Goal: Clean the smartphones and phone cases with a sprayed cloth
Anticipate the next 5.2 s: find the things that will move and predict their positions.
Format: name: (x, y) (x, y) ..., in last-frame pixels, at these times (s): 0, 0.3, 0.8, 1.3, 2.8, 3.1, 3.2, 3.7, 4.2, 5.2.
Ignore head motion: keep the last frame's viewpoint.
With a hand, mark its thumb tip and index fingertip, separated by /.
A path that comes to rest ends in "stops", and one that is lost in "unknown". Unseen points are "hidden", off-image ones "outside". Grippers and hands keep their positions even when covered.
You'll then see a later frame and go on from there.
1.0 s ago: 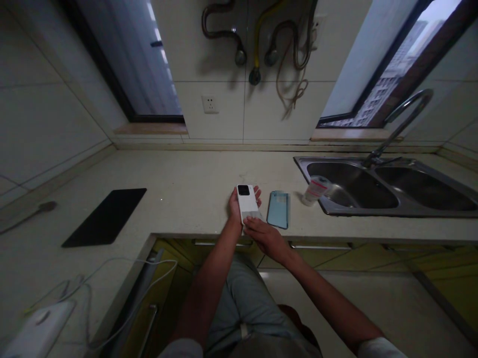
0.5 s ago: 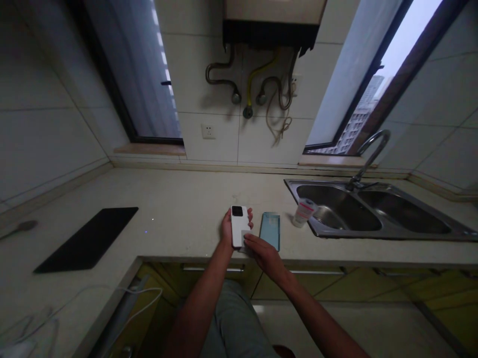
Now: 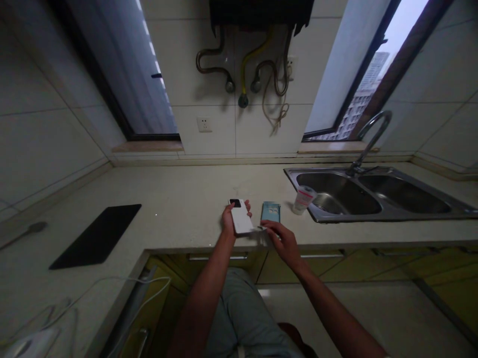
white smartphone with black screen: (240, 218) (242, 216) (265, 223) (281, 225) (261, 232) (260, 232) (261, 233) (258, 229) (254, 225) (253, 223)
light blue phone case: (270, 214) (270, 214) (270, 214) (271, 211) (250, 215) (248, 215) (248, 215) (250, 215) (252, 222) (254, 223)
small white cloth: (258, 233) (276, 238) (286, 242) (296, 246) (284, 253) (282, 254) (285, 255) (278, 250) hidden hidden
left hand: (234, 202)/(244, 201) (234, 205)/(239, 205) (265, 208)/(256, 205) (267, 216)/(260, 216) (245, 209)/(253, 209) (243, 210)/(252, 209) (246, 212)/(253, 210) (255, 216)/(250, 211) (250, 210)/(256, 214) (257, 216)/(250, 212)
right hand: (268, 231)/(264, 230) (277, 232)/(276, 227) (271, 234)/(273, 239) (289, 231)/(293, 239) (273, 238)/(275, 247) (271, 238)/(274, 246) (272, 237)/(275, 246) (268, 234)/(272, 243) (262, 231)/(268, 220) (264, 233)/(270, 242)

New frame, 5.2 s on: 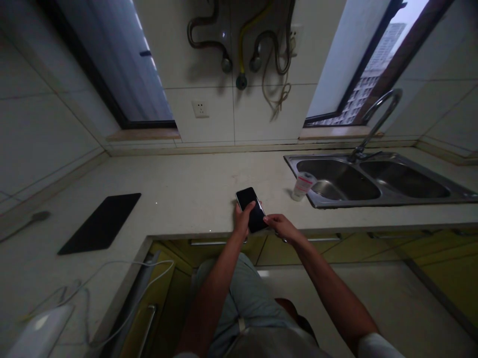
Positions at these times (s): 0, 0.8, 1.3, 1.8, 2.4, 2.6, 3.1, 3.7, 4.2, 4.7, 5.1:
left hand: (255, 202)/(249, 199) (260, 207)/(251, 201) (259, 206)/(250, 200) (253, 206)/(245, 198) (252, 201)/(241, 193) (255, 202)/(240, 193) (257, 206)/(241, 192) (241, 201)/(233, 196) (241, 219)/(240, 210) (226, 221)/(229, 219) (226, 217)/(229, 216)
right hand: (262, 218)/(268, 226) (260, 191)/(262, 200) (253, 188)/(259, 198) (267, 195)/(269, 189) (267, 198)/(266, 187) (267, 199)/(266, 187) (271, 198)/(265, 190) (268, 205)/(262, 206) (269, 205)/(262, 206) (279, 215)/(275, 218) (275, 226)/(272, 231)

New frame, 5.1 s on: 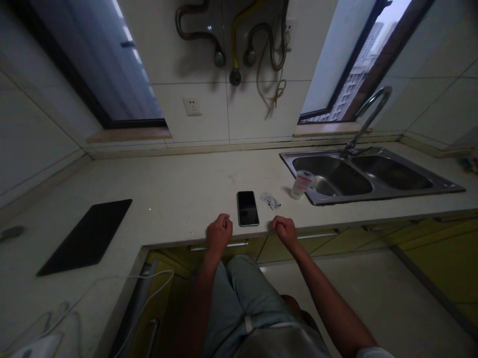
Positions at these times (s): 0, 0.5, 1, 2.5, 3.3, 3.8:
white smartphone with black screen: (247, 208) (247, 208) (247, 208) (243, 207) (237, 203) (239, 203)
left hand: (226, 220)/(229, 218) (226, 221)/(228, 220) (233, 216)/(231, 209) (230, 206)/(227, 201) (227, 201)/(224, 201) (237, 199)/(241, 199)
right hand: (277, 226)/(274, 231) (275, 226)/(273, 231) (259, 215)/(258, 204) (246, 222)/(253, 193) (239, 217)/(243, 195) (239, 217)/(245, 196)

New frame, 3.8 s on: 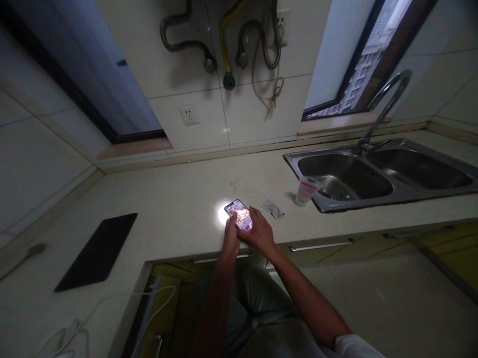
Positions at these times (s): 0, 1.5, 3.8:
right hand: (239, 230)/(246, 207) (239, 234)/(243, 211) (254, 230)/(252, 223)

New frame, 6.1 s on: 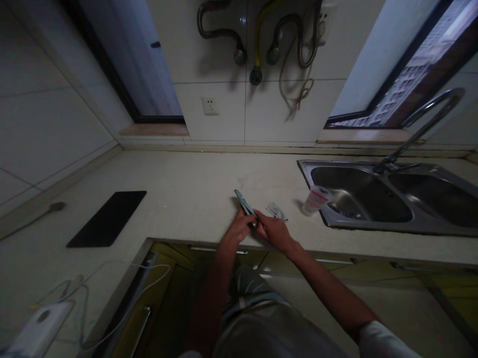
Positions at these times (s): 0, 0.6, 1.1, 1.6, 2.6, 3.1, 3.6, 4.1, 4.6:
white smartphone with black screen: (247, 209) (247, 215) (234, 213) (225, 194) (228, 209) stops
light blue phone case: (246, 204) (263, 195) (265, 205) (264, 209) (267, 207) (267, 208) (267, 210) (254, 215) (257, 216)
left hand: (257, 220)/(254, 207) (248, 231)/(250, 213) (235, 210)/(233, 207) (222, 203)/(221, 194) (231, 216)/(230, 204) (231, 219)/(230, 206) (240, 209)/(231, 200) (248, 209)/(245, 204) (252, 215)/(248, 206)
right hand: (258, 225)/(252, 213) (279, 203)/(276, 195) (278, 216)/(280, 212) (277, 218)/(278, 214) (279, 219)/(279, 214) (279, 219)/(278, 214) (279, 220)/(279, 215) (277, 214)/(278, 205) (286, 210)/(283, 211)

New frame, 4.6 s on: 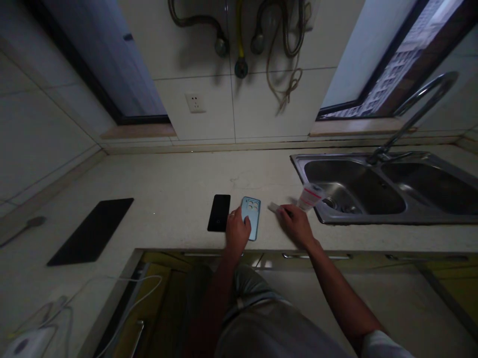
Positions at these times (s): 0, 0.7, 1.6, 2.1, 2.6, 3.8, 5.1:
small white cloth: (274, 208) (277, 213) (273, 221) (281, 224) hidden (258, 219) (263, 224)
clear spray bottle with pink label: (309, 197) (309, 197) (311, 197) (306, 204) (293, 212) (320, 199) (282, 207)
left hand: (245, 217)/(241, 207) (272, 214)/(263, 202) (275, 209)/(271, 211) (282, 206)/(280, 208) unknown
right hand: (279, 210)/(277, 210) (289, 212)/(286, 210) (313, 200)/(326, 187) (309, 203)/(313, 195) (288, 213)/(293, 204) (316, 201)/(318, 188) (273, 209)/(278, 199)

